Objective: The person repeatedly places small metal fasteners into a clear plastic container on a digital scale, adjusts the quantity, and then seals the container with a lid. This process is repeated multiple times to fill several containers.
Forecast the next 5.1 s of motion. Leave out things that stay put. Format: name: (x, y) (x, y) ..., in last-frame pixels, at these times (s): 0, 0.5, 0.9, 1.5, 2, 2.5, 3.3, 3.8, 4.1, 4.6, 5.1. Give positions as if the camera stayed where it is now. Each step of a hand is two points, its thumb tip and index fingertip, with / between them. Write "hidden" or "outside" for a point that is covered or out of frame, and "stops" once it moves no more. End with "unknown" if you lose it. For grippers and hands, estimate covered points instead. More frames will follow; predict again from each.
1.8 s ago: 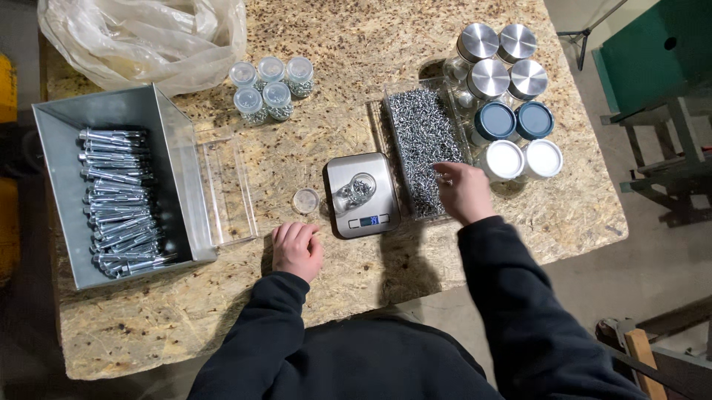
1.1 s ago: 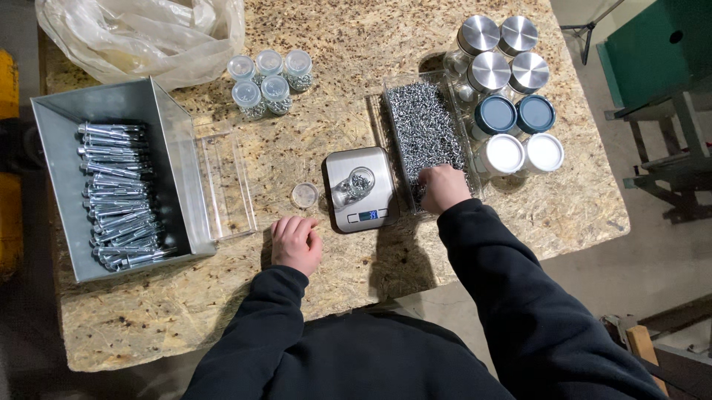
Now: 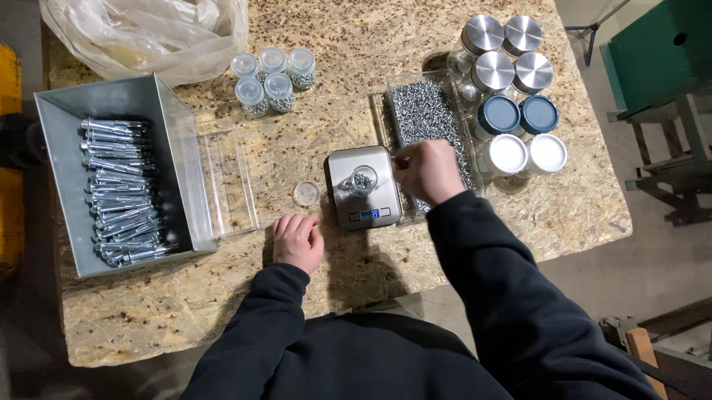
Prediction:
pinch of small metal fasteners: (397, 162) (359, 177) (357, 178) (353, 180) (355, 179) hidden hidden hidden hidden hidden hidden
right hand: (398, 169)/(395, 160) (364, 185)/(361, 186) (364, 182)/(359, 179) (357, 183)/(356, 180) (355, 185)/(357, 176) (384, 189)/(380, 187) (385, 188)/(387, 185) (368, 189)/(367, 177) (369, 191)/(371, 186) (417, 198)/(421, 175) (422, 193)/(421, 186)

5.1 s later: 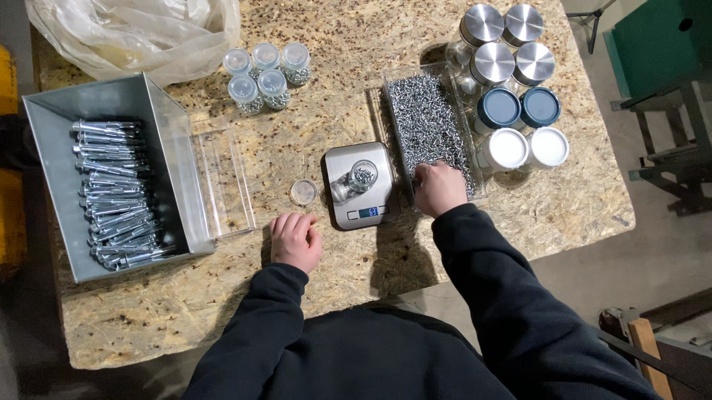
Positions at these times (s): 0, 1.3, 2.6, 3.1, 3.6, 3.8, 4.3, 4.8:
pinch of small metal fasteners: (418, 178) (426, 153) (362, 170) hidden hidden hidden hidden hidden
pinch of small metal fasteners: hidden hidden hidden hidden hidden hidden (432, 167) (380, 164)
right hand: (421, 189)/(420, 181) (422, 154)/(421, 144) (367, 171)/(361, 171) (380, 165)/(373, 164) (418, 183)/(422, 163) (417, 184)/(415, 165) (426, 168)/(426, 162) (375, 171)/(372, 162)

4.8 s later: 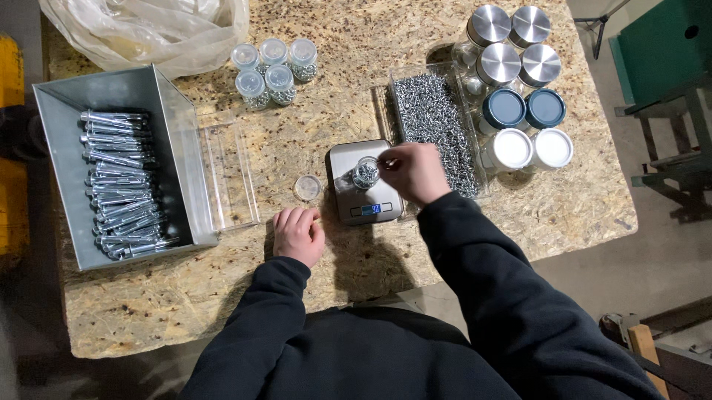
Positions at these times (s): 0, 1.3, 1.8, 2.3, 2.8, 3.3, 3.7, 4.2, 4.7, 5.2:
pinch of small metal fasteners: (385, 162) (368, 167) (367, 168) (366, 169) (373, 164) hidden hidden hidden hidden hidden
right hand: (379, 169)/(377, 159) (366, 176)/(368, 167) (365, 178)/(367, 166) (363, 178)/(367, 168) (374, 169)/(372, 163) (422, 164)/(423, 159) (442, 171)/(440, 167) (368, 197)/(379, 144) (364, 179)/(383, 153) (363, 191)/(372, 163)

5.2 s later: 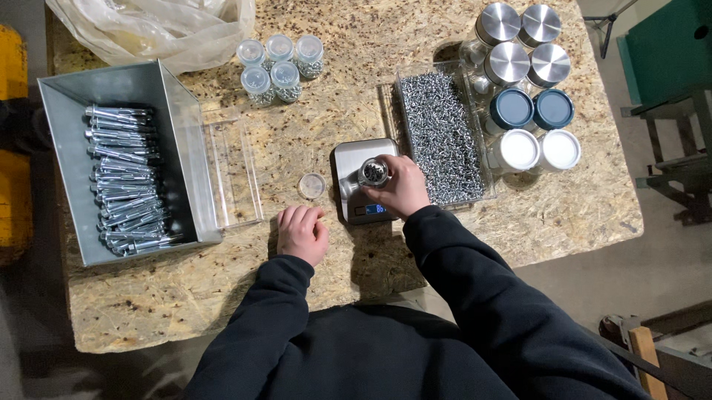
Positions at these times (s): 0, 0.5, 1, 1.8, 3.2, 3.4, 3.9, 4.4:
small clear plastic jar: (374, 172) (373, 174) (373, 174) (373, 174) (340, 216) (341, 226) (343, 223) (342, 151)
round clear plastic lid: (311, 184) (311, 184) (311, 184) (311, 184) (333, 212) (332, 220) (333, 219) (332, 147)
left hand: (318, 225)/(320, 218) (318, 225)/(321, 218) (318, 225)/(321, 219) (317, 224)/(321, 218) (333, 232)/(329, 219) (327, 237)/(343, 215) (323, 230)/(342, 211) (296, 216)/(294, 179)
right hand: (368, 190)/(378, 162) (393, 194)/(400, 156) (400, 193)/(406, 160) (393, 190)/(396, 156) (346, 229)/(347, 191) (338, 235)/(342, 194) (336, 233)/(345, 193) (327, 171)/(345, 131)

